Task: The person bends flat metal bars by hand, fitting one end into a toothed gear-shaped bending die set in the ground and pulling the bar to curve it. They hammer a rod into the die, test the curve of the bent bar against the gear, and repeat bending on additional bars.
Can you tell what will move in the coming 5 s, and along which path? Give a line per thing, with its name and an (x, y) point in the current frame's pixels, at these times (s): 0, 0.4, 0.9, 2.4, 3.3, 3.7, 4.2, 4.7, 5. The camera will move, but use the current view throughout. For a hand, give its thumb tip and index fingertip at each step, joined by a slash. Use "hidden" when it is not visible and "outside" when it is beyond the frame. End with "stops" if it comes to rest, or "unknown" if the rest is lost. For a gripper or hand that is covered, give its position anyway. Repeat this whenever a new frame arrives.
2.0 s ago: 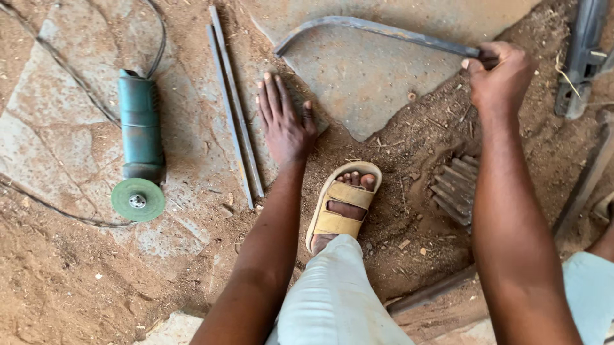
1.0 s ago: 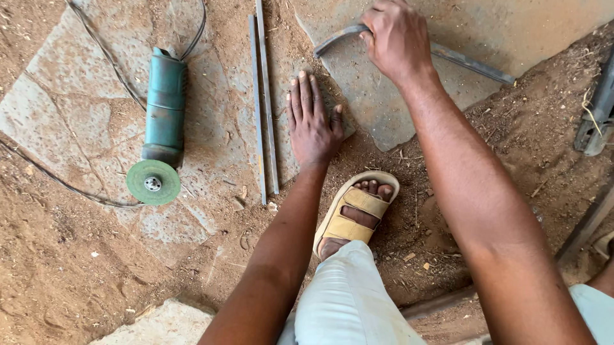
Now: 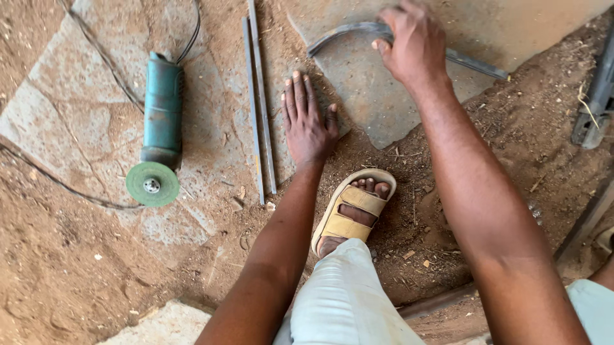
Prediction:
curved flat metal bar: (382, 30) outside (529, 191) (459, 189) (484, 200) (549, 183) (471, 68) (407, 29) (399, 31)
wooden-handled hammer: (453, 294) (453, 294) (453, 294) (494, 272) (491, 282) (457, 292) (447, 285) stops
left hand: (332, 102)/(303, 76) (354, 118)/(333, 82) (426, 193)/(400, 192) (404, 190)/(382, 180) (404, 211)/(391, 206) (449, 232)/(441, 228) (370, 140)/(381, 117) (309, 38)/(309, 28) (315, 32)/(314, 27)
right hand: (371, 38)/(379, 11) (422, 4)/outside (507, 204)/(520, 196) (474, 261)/(484, 263) (471, 281)/(468, 271) (478, 259)/(496, 254) (483, 111)/(487, 95) (423, 46)/(420, 29) (416, 46)/(410, 32)

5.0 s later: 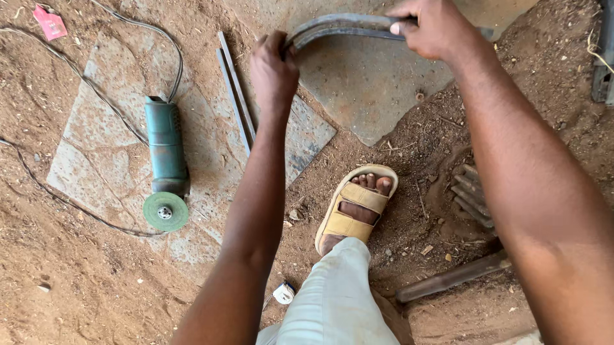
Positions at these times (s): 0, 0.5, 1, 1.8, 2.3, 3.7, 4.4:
curved flat metal bar: (372, 19) (376, 29) (373, 31) (376, 33) stops
left hand: (290, 40)/(288, 35) (294, 47)/(292, 36) (315, 25)/(320, 23) (317, 33)/(323, 31) (320, 21)/(323, 22) (290, 73)/(282, 51) (314, 52)/(307, 29)
right hand: (394, 30)/(385, 18) (392, 34)/(392, 25) (410, 29)/(410, 27) (447, 42)/(447, 41) (446, 46)/(448, 41) (471, 43)/(473, 42) (474, 43)/(476, 42)

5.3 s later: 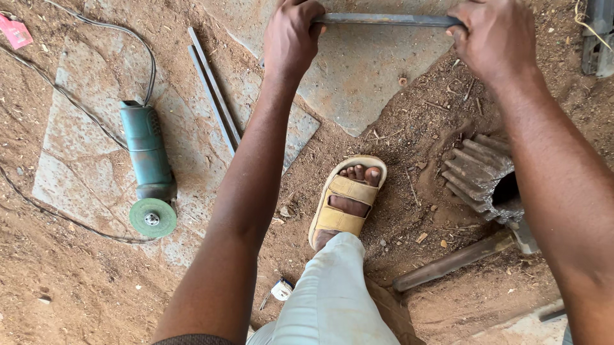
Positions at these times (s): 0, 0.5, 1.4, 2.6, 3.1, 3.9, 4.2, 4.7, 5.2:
curved flat metal bar: (366, 18) (373, 19) (386, 19) (355, 17) (351, 17) (352, 17) (370, 18) outside (440, 163)
left hand: (324, 21)/(320, 14) (321, 21)/(319, 15) (383, 21)/(377, 10) (297, 28)/(291, 22) (281, 47)/(272, 35) (278, 59)/(262, 45) (280, 92)/(267, 79) (398, 78)/(380, 40) (398, 155)/(393, 156)
right hand: (455, 23)/(462, 24) (472, 23)/(479, 25) (442, 20)/(449, 19) (443, 21)/(449, 15) (444, 22)/(449, 17) (424, 28)/(431, 12) (298, 36)/(289, 18) outside (489, 222)/(502, 223)

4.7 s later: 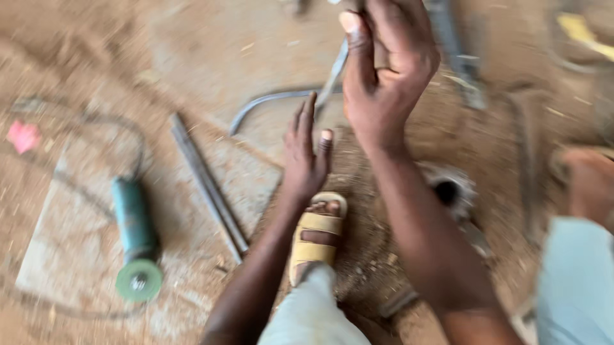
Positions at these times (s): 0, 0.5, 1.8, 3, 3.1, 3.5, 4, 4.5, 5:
curved flat metal bar: (338, 65) (385, 191) (387, 189) (394, 189) (392, 190) (393, 191) (443, 141) (345, 91) (291, 86)
wooden-handled hammer: (411, 295) (431, 282) (471, 256) (537, 288) outside (483, 252) (459, 278) (419, 271) (419, 271)
left hand: (327, 131)/(309, 107) (349, 191)/(346, 192) (348, 189)/(348, 192) (364, 193)/(361, 190) (361, 188)/(358, 189) (368, 191)/(365, 180) (380, 190)/(383, 185) (272, 143)/(258, 117) (232, 126)/(228, 118)
right hand: (354, 33)/(361, 6) (447, 238)/(458, 237) (438, 254)/(457, 245) (506, 300)/(509, 279) (544, 331)/(551, 307) (455, 246)/(450, 241) (452, 247)/(461, 240) (362, 119)/(363, 110) (301, 87)/(296, 81)

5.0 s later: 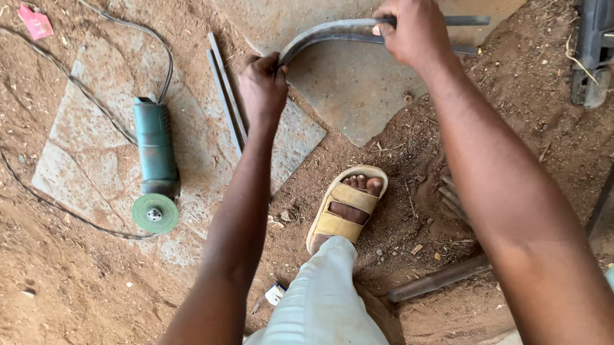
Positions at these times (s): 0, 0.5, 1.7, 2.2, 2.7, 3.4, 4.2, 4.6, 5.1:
curved flat metal bar: (365, 22) (365, 36) (367, 38) (371, 38) (373, 37) (366, 37) (376, 38) (375, 38) (371, 39)
left hand: (281, 60)/(278, 48) (290, 51)/(293, 46) unknown
right hand: (376, 27)/(373, 17) (379, 39)/(376, 29) (431, 55)/(439, 44) (431, 52)/(437, 41) (433, 54)/(441, 43) (456, 46)/(459, 45) (471, 60)/(479, 46) (472, 48)/(476, 43) (473, 47)/(477, 43)

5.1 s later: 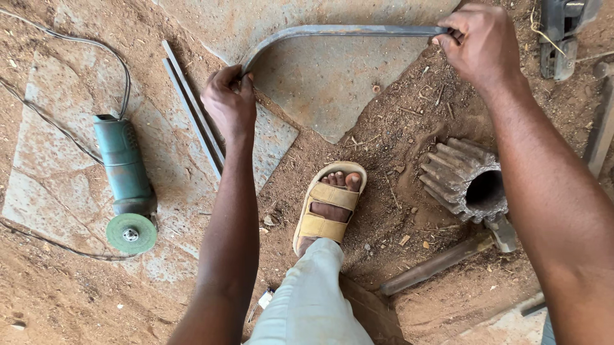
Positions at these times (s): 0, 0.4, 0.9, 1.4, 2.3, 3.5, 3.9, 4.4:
curved flat metal bar: (334, 31) (333, 30) (331, 22) (583, 163) (461, 187) (448, 173) (443, 179) (430, 181)
wooden-handled hammer: (449, 257) (449, 257) (449, 257) (449, 257) (432, 255) (569, 283) (489, 251) (495, 252)
left hand: (244, 72)/(240, 65) (246, 71)/(241, 64) (268, 69)/(238, 38) (447, 189)/(439, 170) (402, 197)/(380, 209) (393, 182)/(374, 184) (401, 184)/(379, 192) (381, 193)/(365, 188)
right hand: (440, 29)/(443, 25) (412, 40)/(420, 24) (352, 31)/(351, 17) (558, 161)/(566, 175) (426, 254)/(434, 266) (522, 297)/(533, 289) (467, 260)/(478, 260) (471, 268)/(487, 270)

